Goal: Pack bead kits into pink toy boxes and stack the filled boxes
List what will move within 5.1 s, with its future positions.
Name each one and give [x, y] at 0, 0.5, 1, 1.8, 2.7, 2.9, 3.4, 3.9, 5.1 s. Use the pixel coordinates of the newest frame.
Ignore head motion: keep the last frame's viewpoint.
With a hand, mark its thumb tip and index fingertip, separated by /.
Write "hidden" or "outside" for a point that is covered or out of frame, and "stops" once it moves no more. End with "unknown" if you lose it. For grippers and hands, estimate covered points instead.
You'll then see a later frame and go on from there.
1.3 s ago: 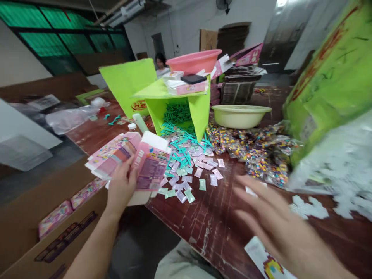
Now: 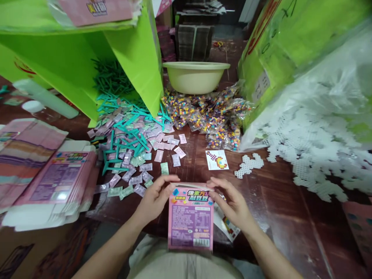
pink toy box: [191, 218] [195, 217] [173, 209] [163, 224] [148, 220] [142, 220] [168, 195] [179, 195] [185, 200]
pixel pattern card: [217, 160] [217, 160] [218, 161] [203, 169] [133, 143] [135, 143] [165, 168] hidden hidden
white plastic pegboard: [249, 164] [249, 164] [249, 164] [249, 164] [249, 164] [249, 164] [249, 164] [253, 161] [231, 168]
left hand: [173, 185]/[176, 180] [183, 194]/[181, 188] [148, 210]/[141, 200] [154, 225]/[158, 199] [134, 223]/[134, 209] [129, 220]/[128, 208] [159, 193]/[155, 182] [173, 189]/[164, 178] [176, 196]/[168, 183]
right hand: [213, 194]/[208, 184] [210, 193]/[207, 192] [216, 162]/[213, 152] [201, 166]/[196, 154] [134, 139]/[136, 137] [137, 137]/[136, 135] [178, 167]/[177, 154] [244, 164]/[261, 141] [232, 165]/[241, 161]

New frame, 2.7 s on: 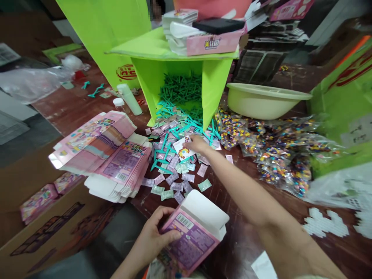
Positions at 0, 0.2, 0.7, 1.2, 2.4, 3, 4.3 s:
pink toy box: [192, 235] [185, 231] [215, 216] [235, 225] [241, 236] [254, 268] outside
pixel pattern card: [184, 148] [186, 150] [232, 191] hidden hidden hidden hidden
white plastic pegboard: [325, 224] [325, 224] [325, 224] [336, 221] [292, 215] [310, 273] hidden
bag of colored beads: hidden hidden hidden hidden [310, 216] [346, 277] hidden
left hand: [180, 231]/[177, 214] [175, 225]/[171, 211] [207, 210]/[198, 194] [224, 213]/[208, 195] [228, 223]/[214, 202] [248, 265]/[238, 226] [229, 242]/[225, 232]
right hand: [185, 145]/[186, 144] [188, 144]/[187, 141] [244, 195]/[243, 179] [318, 220]/[360, 200] [297, 213]/[310, 211] outside/[306, 261] outside/[287, 270]

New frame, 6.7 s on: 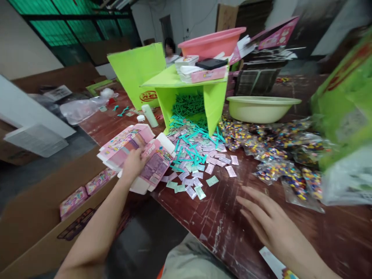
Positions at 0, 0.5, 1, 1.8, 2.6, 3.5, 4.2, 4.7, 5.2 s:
pink toy box: [152, 163] [260, 228] [256, 228] [259, 224] [230, 231] [210, 224] [206, 206] [201, 194] [226, 201]
pixel pattern card: [276, 265] [276, 265] [276, 265] [276, 265] [288, 263] [218, 163] [223, 162] [224, 167] [223, 169]
teal plastic tool: hidden hidden hidden hidden hidden hidden hidden [213, 160] [240, 165]
left hand: [150, 155]/[146, 151] [232, 216]/[233, 214] [227, 203]/[229, 202] [229, 206]/[225, 205] [214, 241]/[229, 205] [200, 224]/[201, 208] [197, 212]/[197, 199] [192, 197]/[186, 193] [215, 200]/[206, 193]
right hand: [245, 209]/[237, 198] [250, 207]/[247, 201] [268, 222]/[258, 214] [275, 225]/[263, 209] [291, 265]/[294, 260] [220, 157]/[218, 157] [213, 155]/[213, 154] [219, 162]/[218, 161] [226, 169]/[231, 173]

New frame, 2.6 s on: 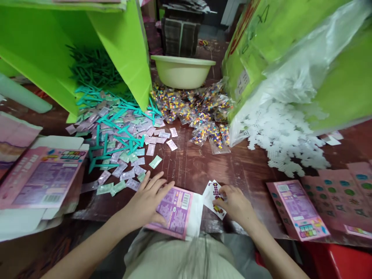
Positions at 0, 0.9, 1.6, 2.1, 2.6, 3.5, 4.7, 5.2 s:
pink toy box: [173, 212] [157, 222] [149, 210] [140, 200] [165, 193] [184, 186] [180, 178] [190, 178]
pixel pattern card: [216, 199] [154, 147] [161, 141] [163, 147] [152, 156] hidden hidden hidden
teal plastic tool: hidden hidden hidden [152, 142] [171, 145] hidden hidden hidden
bag of colored beads: [219, 140] [219, 140] [219, 140] [219, 140] [219, 140] [219, 151] [258, 153] [275, 152]
left hand: [166, 222]/[173, 182] [147, 220]/[146, 202] [139, 212]/[140, 195] [129, 200]/[125, 194] [154, 191]/[147, 185] [181, 184]/[169, 175] [179, 176]/[165, 169] unknown
right hand: [218, 200]/[219, 195] [156, 138]/[155, 139] [150, 138]/[150, 136] [159, 143]/[158, 141] [157, 155]/[164, 156] [220, 159]/[226, 148] [253, 152]/[248, 147] unknown

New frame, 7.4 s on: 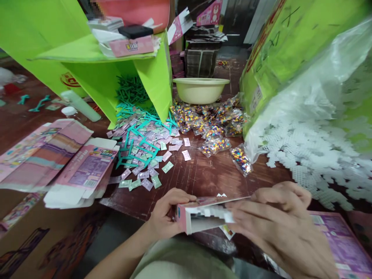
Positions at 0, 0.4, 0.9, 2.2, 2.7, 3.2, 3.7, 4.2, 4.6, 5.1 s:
pink toy box: [206, 213] [198, 211] [199, 222] [263, 233] [288, 236] [317, 239] [354, 243] stops
pink toy box: [84, 170] [84, 170] [84, 170] [84, 170] [94, 167] [121, 168] [186, 209] [190, 213] [192, 213] [163, 193]
pixel pattern card: [228, 230] [228, 230] [228, 230] [228, 230] [228, 230] [228, 230] [228, 230] [228, 230] [228, 230] [224, 212]
left hand: [192, 226]/[187, 203] [195, 221]/[190, 202] [188, 211]/[187, 191] [162, 185]/[159, 169] [99, 168]/[81, 161] [108, 167]/[103, 152] [181, 202]/[184, 191] [175, 184]/[177, 181] [183, 187]/[181, 188] [145, 187]/[138, 188]

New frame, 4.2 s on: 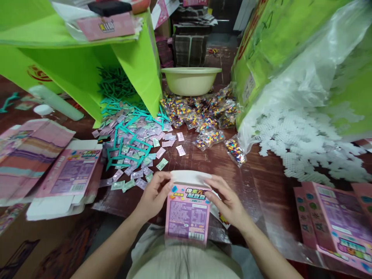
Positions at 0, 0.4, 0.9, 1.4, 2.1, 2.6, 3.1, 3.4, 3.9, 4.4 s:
pink toy box: [188, 212] [189, 206] [163, 189] [172, 212] [161, 207] [150, 203] [124, 198] [113, 192] [120, 186] [138, 180]
pixel pattern card: [221, 217] [221, 217] [221, 204] [220, 204] [230, 150] [193, 154] [139, 154] [140, 154] [165, 166] [168, 160]
bag of colored beads: [235, 150] [235, 150] [235, 150] [235, 150] [239, 154] [207, 159] [137, 143] [137, 143] [152, 165] [162, 160]
left hand: [170, 182]/[173, 179] [179, 185]/[177, 186] [138, 188]/[132, 189] [162, 213]/[171, 184] unknown
right hand: [208, 193]/[202, 180] [201, 185]/[199, 184] [221, 202]/[227, 187] [223, 205]/[227, 198] [233, 145]/[237, 141] [196, 145]/[192, 139] [136, 148]/[138, 141] [138, 149]/[141, 145] [158, 171]/[158, 164] [165, 160]/[161, 161]

